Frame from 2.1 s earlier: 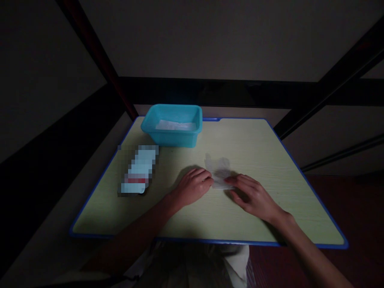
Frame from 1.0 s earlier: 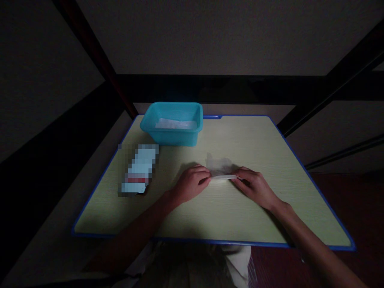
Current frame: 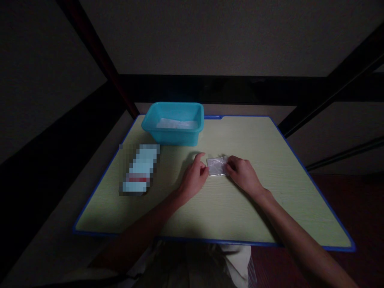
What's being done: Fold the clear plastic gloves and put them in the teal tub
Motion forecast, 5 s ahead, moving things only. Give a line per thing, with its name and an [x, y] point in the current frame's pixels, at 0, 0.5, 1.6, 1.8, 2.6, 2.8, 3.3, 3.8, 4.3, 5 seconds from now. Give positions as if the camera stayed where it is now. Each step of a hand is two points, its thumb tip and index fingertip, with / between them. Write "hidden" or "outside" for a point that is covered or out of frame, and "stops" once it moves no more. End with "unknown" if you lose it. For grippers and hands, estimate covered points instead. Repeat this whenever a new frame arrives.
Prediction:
clear plastic glove: [217, 166] [220, 166] [219, 167] [219, 167] [217, 167] [217, 167] [218, 166] [215, 168] [211, 170] [211, 177]
left hand: [205, 169]/[207, 155] [222, 189]/[218, 166] [221, 190]/[221, 170] [217, 190]/[214, 166] [218, 189]/[216, 167] [217, 190]/[213, 164] [216, 189]/[214, 166] [210, 165]/[206, 164] [207, 161]/[202, 166] [210, 165]/[202, 172]
right hand: [228, 166]/[225, 169] [227, 167]/[224, 167] [218, 185]/[219, 161] [220, 185]/[222, 160] [216, 186]/[216, 164] [219, 181]/[217, 166] [223, 172]/[219, 173] [221, 168]/[220, 169] [215, 171]/[217, 173] [216, 166]/[221, 169]

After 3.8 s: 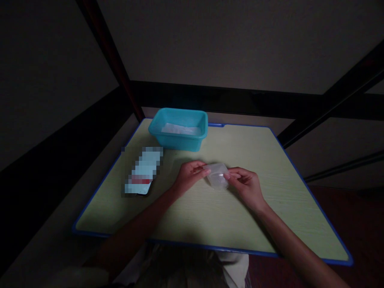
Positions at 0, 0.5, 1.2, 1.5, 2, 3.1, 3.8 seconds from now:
clear plastic glove: [217, 174] [213, 176] [213, 182] [212, 181] [212, 179] [213, 179] [210, 177]
left hand: [212, 171]/[208, 169] [210, 166]/[204, 171] [212, 171]/[204, 177] [211, 168]/[202, 175] [210, 168]/[202, 173] [207, 167]/[202, 174] [206, 165]/[202, 174]
right hand: [223, 175]/[222, 175] [218, 177]/[219, 179] [218, 172]/[222, 175] [228, 166]/[231, 171] [217, 172]/[220, 178] [221, 176]/[222, 162] [213, 180]/[210, 170]

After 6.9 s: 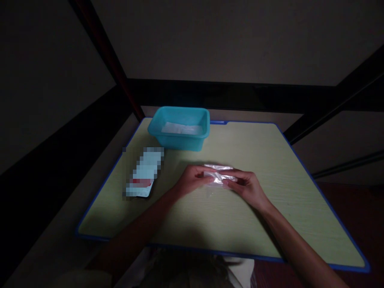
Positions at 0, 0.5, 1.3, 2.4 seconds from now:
left hand: [216, 181]/[218, 173] [214, 183]/[219, 170] [216, 182]/[219, 161] [210, 168]/[207, 155]
right hand: [222, 182]/[217, 173] [222, 183]/[216, 175] [221, 183]/[217, 165] [224, 177]/[222, 166]

